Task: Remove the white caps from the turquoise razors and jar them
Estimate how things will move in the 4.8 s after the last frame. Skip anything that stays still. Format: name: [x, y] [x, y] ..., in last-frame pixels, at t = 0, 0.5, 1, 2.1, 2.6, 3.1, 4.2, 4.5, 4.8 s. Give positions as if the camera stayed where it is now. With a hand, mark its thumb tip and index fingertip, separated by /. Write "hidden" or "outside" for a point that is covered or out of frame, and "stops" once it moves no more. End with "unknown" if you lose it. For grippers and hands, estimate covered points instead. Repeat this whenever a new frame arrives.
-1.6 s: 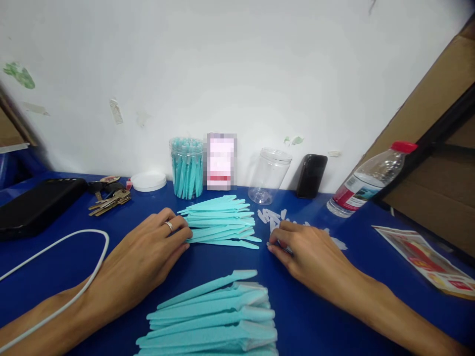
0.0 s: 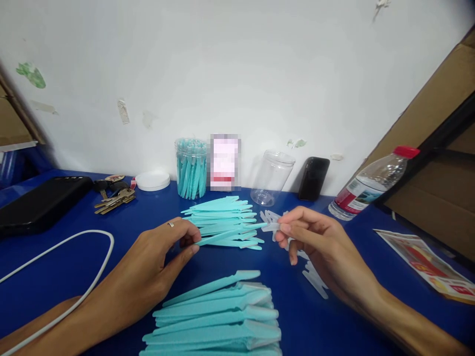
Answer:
turquoise razor: [223, 234] [226, 237] [226, 244] [221, 235] [222, 235] [222, 235] [215, 277] [214, 285] [214, 285]
translucent white razor cap: [271, 227] [270, 229] [268, 234] [275, 227] [273, 230] [270, 233] [252, 273] stops
left hand: [197, 242]/[195, 251] [197, 244]/[196, 251] [197, 250]/[203, 255] [193, 237]/[198, 242] [193, 238]/[198, 242] [194, 238]/[197, 243] [196, 268]/[193, 284] [198, 262]/[199, 273] [193, 251]/[207, 250]
right hand: [279, 223]/[280, 228] [277, 226]/[272, 229] [276, 229]/[279, 236] [277, 228]/[279, 228] [275, 228]/[277, 230] [272, 232]/[275, 233] [253, 272]/[256, 278] [257, 256]/[255, 267] [276, 231]/[263, 227]

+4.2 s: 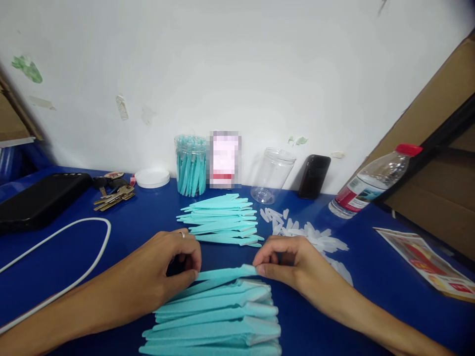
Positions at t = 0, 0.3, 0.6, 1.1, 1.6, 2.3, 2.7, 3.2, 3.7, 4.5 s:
turquoise razor: hidden hidden [216, 244] [210, 249] [218, 243] [220, 255] [218, 277] [217, 272] [217, 280] [214, 281]
translucent white razor cap: hidden hidden hidden hidden [268, 239] [252, 254] [255, 269] [252, 270] [251, 274] [254, 274]
left hand: [196, 265]/[193, 281] [198, 259]/[199, 270] [193, 248]/[207, 247] [194, 245]/[195, 256] [195, 239]/[195, 253] [201, 251]/[201, 266] [199, 274]/[207, 297] [205, 260]/[206, 278] [208, 265]/[203, 291] [194, 247]/[199, 252]
right hand: [254, 269]/[256, 275] [257, 254]/[256, 264] [276, 228]/[263, 225] [287, 233]/[276, 237] [268, 238]/[263, 231] [257, 257]/[256, 255] [260, 268]/[256, 271] [251, 266]/[252, 272] [252, 264]/[251, 275] [288, 238]/[285, 236]

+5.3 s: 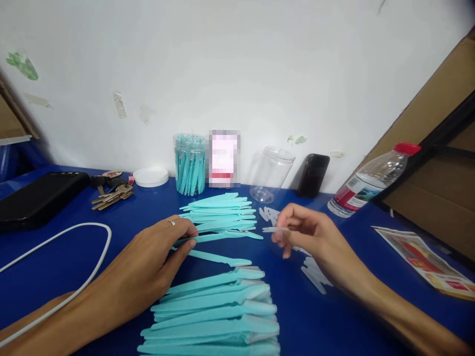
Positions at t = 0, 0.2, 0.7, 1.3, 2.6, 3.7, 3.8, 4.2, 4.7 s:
turquoise razor: [212, 237] [215, 243] [216, 243] [217, 264] [217, 279] [217, 279] [217, 279] [217, 279] hidden
translucent white razor cap: [272, 229] [266, 236] [263, 239] [254, 260] [256, 275] [256, 275] [256, 275] [256, 275] hidden
turquoise razor: [212, 257] [212, 257] [212, 257] [212, 257] [211, 257] [214, 242] [214, 242] [216, 244] [216, 261]
translucent white razor cap: hidden hidden hidden hidden hidden [267, 241] [264, 242] [264, 240] [257, 253]
left hand: [194, 238]/[195, 245] [198, 243]/[199, 253] [198, 246]/[199, 253] [200, 265]/[205, 273] [197, 247]/[205, 255] [198, 239]/[194, 253] [198, 241]/[194, 254] [197, 241]/[194, 256] [206, 262]/[206, 260]
right hand: [270, 233]/[280, 236] [268, 234]/[276, 240] [266, 243]/[274, 243] [264, 260]/[266, 266] [279, 223]/[275, 233] [269, 234]/[276, 237] [267, 235]/[275, 238] [268, 234]/[277, 236] [261, 250]/[267, 248]

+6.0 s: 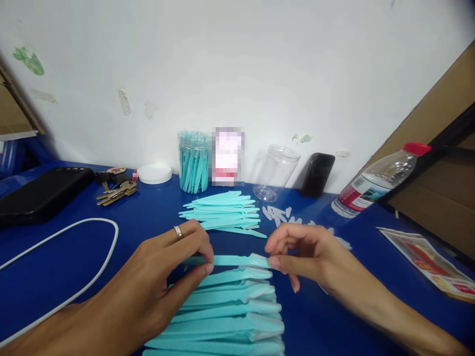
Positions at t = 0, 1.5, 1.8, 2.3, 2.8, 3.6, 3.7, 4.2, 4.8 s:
turquoise razor: hidden hidden [218, 235] [220, 231] [218, 229] [221, 232] [221, 233] [221, 250] [220, 267]
translucent white razor cap: hidden hidden [279, 213] [270, 231] [270, 227] [267, 233] [262, 234] [260, 248] [259, 262]
turquoise razor: hidden hidden [212, 240] [213, 251] stops
left hand: [204, 257]/[208, 274] [198, 241]/[207, 243] [196, 237]/[194, 246] [202, 236]/[198, 244] [194, 232]/[193, 240] [190, 233]/[190, 239] [193, 236]/[192, 243] [201, 258]/[210, 251] [206, 264]/[214, 275]
right hand: [261, 273]/[271, 261] [293, 229]/[287, 233] [285, 217]/[286, 221] [273, 229]/[277, 234] [274, 223]/[275, 227] [271, 232]/[274, 234] [270, 233]/[272, 237] [263, 245]/[262, 245] [255, 261]/[266, 266]

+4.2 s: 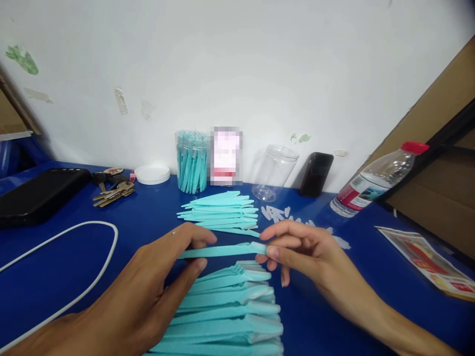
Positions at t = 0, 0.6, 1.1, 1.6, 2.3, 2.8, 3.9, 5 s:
turquoise razor: [219, 251] [219, 268] hidden hidden hidden hidden hidden hidden
translucent white razor cap: [259, 248] [258, 263] hidden hidden hidden hidden hidden hidden
turquoise razor: [211, 252] [211, 252] [211, 252] [210, 245] [219, 241] [220, 242] [220, 244] [223, 274]
translucent white razor cap: hidden hidden hidden [291, 225] [285, 244] [269, 238] [266, 238] [263, 270]
left hand: [199, 259]/[208, 252] [204, 265]/[212, 276] [198, 245]/[205, 248] [191, 245]/[195, 249] [198, 243]/[204, 242] [201, 245]/[210, 243] [203, 248]/[210, 244] [204, 272]/[219, 280]
right hand: [262, 246]/[261, 246] [254, 262]/[265, 267] [287, 223]/[284, 232] [297, 236]/[290, 234] [276, 228]/[269, 233] [275, 232]/[276, 233] [271, 228]/[274, 234] [266, 279]/[270, 278]

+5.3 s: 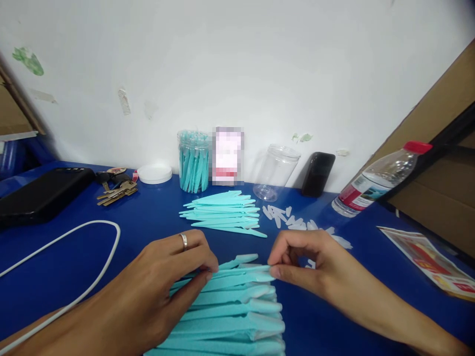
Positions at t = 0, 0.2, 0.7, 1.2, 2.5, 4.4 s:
turquoise razor: [226, 274] [228, 273] [233, 265] [214, 251] [225, 282] hidden
left hand: [208, 268]/[215, 288] [206, 270]/[216, 291] [202, 251]/[211, 253] [197, 248]/[203, 249] [206, 279]/[204, 296] [196, 234]/[191, 240]
right hand: [267, 269]/[277, 278] [270, 281]/[284, 285] [276, 272]/[288, 281] [285, 231]/[286, 239] [266, 278]/[269, 278] [331, 290]/[326, 289]

